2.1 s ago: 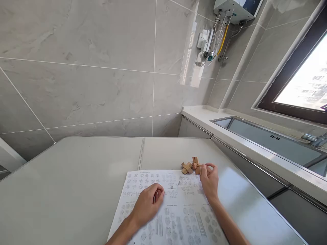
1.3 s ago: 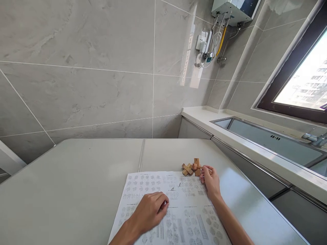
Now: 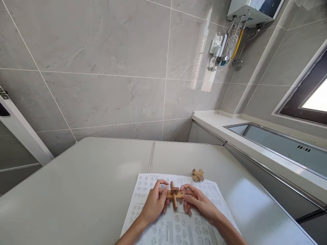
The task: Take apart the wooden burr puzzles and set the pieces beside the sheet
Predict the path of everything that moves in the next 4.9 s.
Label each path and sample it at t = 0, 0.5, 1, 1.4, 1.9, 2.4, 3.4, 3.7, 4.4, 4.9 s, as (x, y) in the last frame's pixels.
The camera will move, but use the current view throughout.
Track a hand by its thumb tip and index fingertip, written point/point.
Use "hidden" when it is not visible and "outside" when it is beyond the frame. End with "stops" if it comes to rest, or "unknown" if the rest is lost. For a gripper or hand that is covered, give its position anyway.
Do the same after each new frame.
dark brown wooden burr puzzle: (174, 195) (174, 195) (174, 195) (174, 195) (172, 192) (169, 187) (174, 195) (175, 195) (177, 190) (176, 192)
left hand: (169, 185)/(169, 187) (170, 186)/(169, 187) (170, 186)/(169, 188) (170, 187)/(168, 188) (166, 183)/(166, 186) (160, 176)/(161, 182) (170, 186)/(173, 191) (171, 186)/(174, 190) (169, 181)/(175, 185) (170, 185)/(172, 193)
right hand: (183, 195)/(181, 192) (182, 194)/(176, 190) (180, 195)/(176, 192) (177, 210)/(177, 179) (180, 204)/(180, 179) (177, 207)/(175, 185) (180, 195)/(178, 198) (181, 195)/(181, 201) (183, 193)/(182, 197) (182, 197)/(180, 200)

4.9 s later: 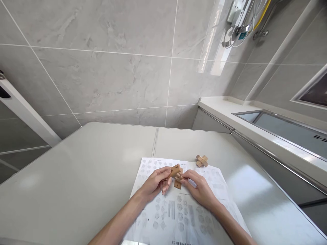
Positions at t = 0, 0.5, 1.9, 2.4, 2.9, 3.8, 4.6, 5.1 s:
dark brown wooden burr puzzle: (177, 175) (177, 173) (179, 178) (177, 178) (174, 178) (161, 169) (144, 163) (144, 163)
left hand: (171, 168)/(174, 175) (171, 170)/(170, 175) (174, 177)/(173, 175) (182, 197)/(177, 168) (183, 199)/(177, 168) (169, 173)/(164, 161) (171, 182)/(173, 179) (175, 187)/(177, 187)
right hand: (183, 179)/(181, 182) (186, 172)/(185, 172) (191, 175)/(187, 175) (188, 175)/(184, 176) (186, 180)/(181, 180) (185, 182)/(180, 178) (185, 178)/(183, 180) (199, 165)/(200, 165)

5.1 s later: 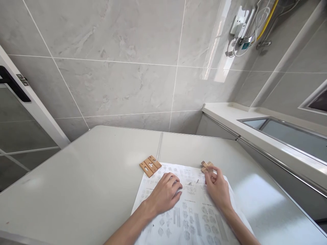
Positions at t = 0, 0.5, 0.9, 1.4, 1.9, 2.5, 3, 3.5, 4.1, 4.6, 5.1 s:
light tan wooden burr puzzle: (207, 167) (207, 168) (206, 168) (194, 173) (184, 182) (187, 192) (185, 188) (181, 182) (181, 185) (184, 184) (188, 189)
left hand: (181, 192)/(183, 193) (181, 192)/(183, 192) (181, 192)/(184, 193) (185, 193)/(184, 184) (192, 194)/(189, 183) (197, 217)/(191, 186) (197, 207)/(185, 183) (192, 197)/(183, 179) (192, 200)/(184, 184) (192, 201)/(187, 183) (194, 215)/(191, 185)
right hand: (206, 171)/(206, 170) (206, 170)/(208, 165) (205, 170)/(207, 166) (199, 173)/(197, 173) (192, 182)/(192, 187) (188, 199)/(181, 194) (185, 192)/(188, 191) (184, 191)/(181, 183) (186, 187)/(184, 189) (190, 184)/(186, 191) (196, 187)/(192, 196)

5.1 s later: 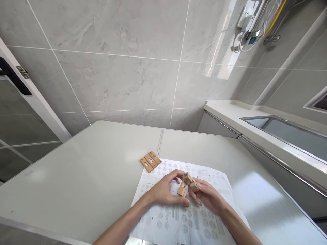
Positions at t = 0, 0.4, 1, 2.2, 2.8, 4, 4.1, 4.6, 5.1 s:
light tan wooden burr puzzle: (186, 184) (184, 186) (183, 192) (179, 180) (179, 180) (177, 182) (176, 182) (171, 180) (143, 179)
left hand: (192, 209)/(190, 180) (189, 203)/(185, 177) (185, 212)/(179, 187) (183, 192)/(180, 174) (184, 193)/(180, 173) (186, 196)/(182, 174) (185, 194)/(182, 174) (178, 190)/(177, 172) (150, 181)/(144, 169)
right hand: (195, 183)/(191, 191) (205, 186)/(204, 197) (192, 174)/(197, 185) (189, 182)/(195, 190) (189, 179)/(192, 183) (187, 183)/(182, 184) (186, 183)/(181, 184) (187, 182)/(183, 184) (187, 183)/(184, 185)

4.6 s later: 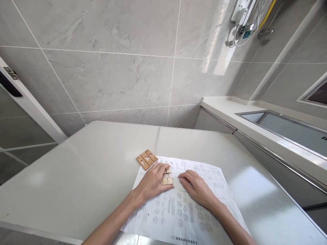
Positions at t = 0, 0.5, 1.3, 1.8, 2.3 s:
light tan wooden burr puzzle: (167, 177) (140, 177) stops
left hand: (173, 187)/(172, 169) (146, 179)/(140, 168) (133, 151)/(131, 151) (135, 152)/(135, 153) (135, 153)/(135, 154)

